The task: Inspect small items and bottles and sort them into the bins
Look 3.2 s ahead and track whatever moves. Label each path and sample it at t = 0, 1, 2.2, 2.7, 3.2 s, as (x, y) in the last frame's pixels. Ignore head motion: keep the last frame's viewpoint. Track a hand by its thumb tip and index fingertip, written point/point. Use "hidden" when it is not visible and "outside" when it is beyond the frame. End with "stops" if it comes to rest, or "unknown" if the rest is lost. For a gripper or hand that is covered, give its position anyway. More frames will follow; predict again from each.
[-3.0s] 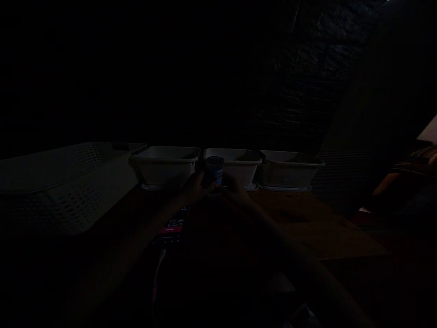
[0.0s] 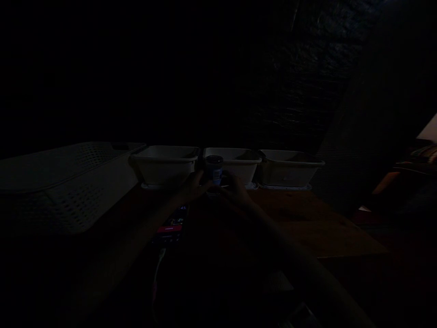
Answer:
left hand: (213, 181)/(211, 177) (216, 178)/(215, 167) stops

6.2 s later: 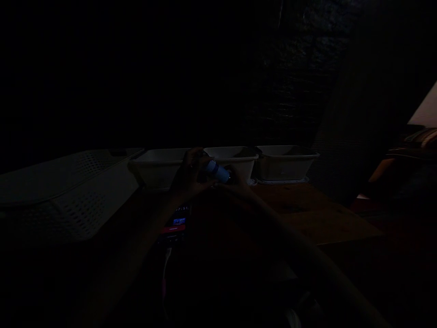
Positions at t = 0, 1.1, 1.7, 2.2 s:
left hand: (215, 180)/(213, 159) (212, 182)/(210, 164) (218, 186)/(212, 169) (220, 190)/(218, 185)

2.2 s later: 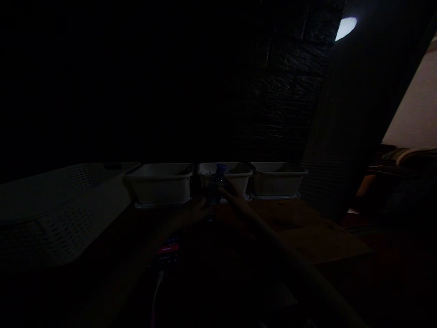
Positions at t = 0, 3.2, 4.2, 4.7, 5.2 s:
left hand: (216, 206)/(214, 201) (215, 206)/(206, 188) (215, 206)/(206, 189) (216, 206)/(206, 188) (211, 196)/(205, 180)

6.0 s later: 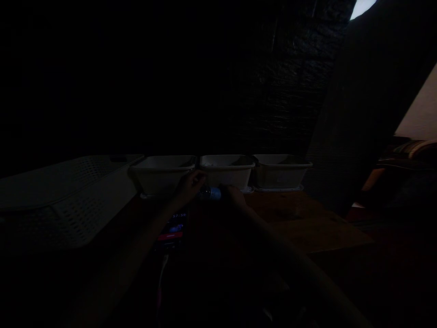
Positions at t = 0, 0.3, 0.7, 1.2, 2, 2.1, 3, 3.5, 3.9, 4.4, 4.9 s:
right hand: (220, 198)/(219, 191) (225, 190)/(223, 185) (228, 182)/(227, 179) (227, 185)/(225, 181) (225, 187)/(223, 181) (226, 184)/(224, 179) (227, 183)/(225, 179) (227, 183)/(225, 179) (227, 183)/(225, 179) (227, 183)/(225, 179) (226, 187)/(224, 180)

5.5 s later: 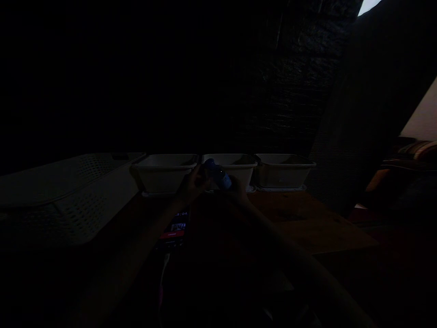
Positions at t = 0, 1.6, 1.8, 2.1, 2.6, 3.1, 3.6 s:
small clear plastic bottle with blue label and cap: (223, 179) (218, 189) (218, 189) (219, 187) (216, 186) stops
left hand: (211, 179)/(208, 170) (217, 185)/(214, 176) (217, 185)/(214, 177) (213, 182)/(213, 178) (209, 178)/(208, 177) (210, 178)/(211, 173) (210, 179)/(210, 170)
right hand: (216, 191)/(222, 181) (212, 187)/(210, 183) (210, 192)/(212, 183) (213, 194)/(218, 181) (213, 194)/(217, 181) stops

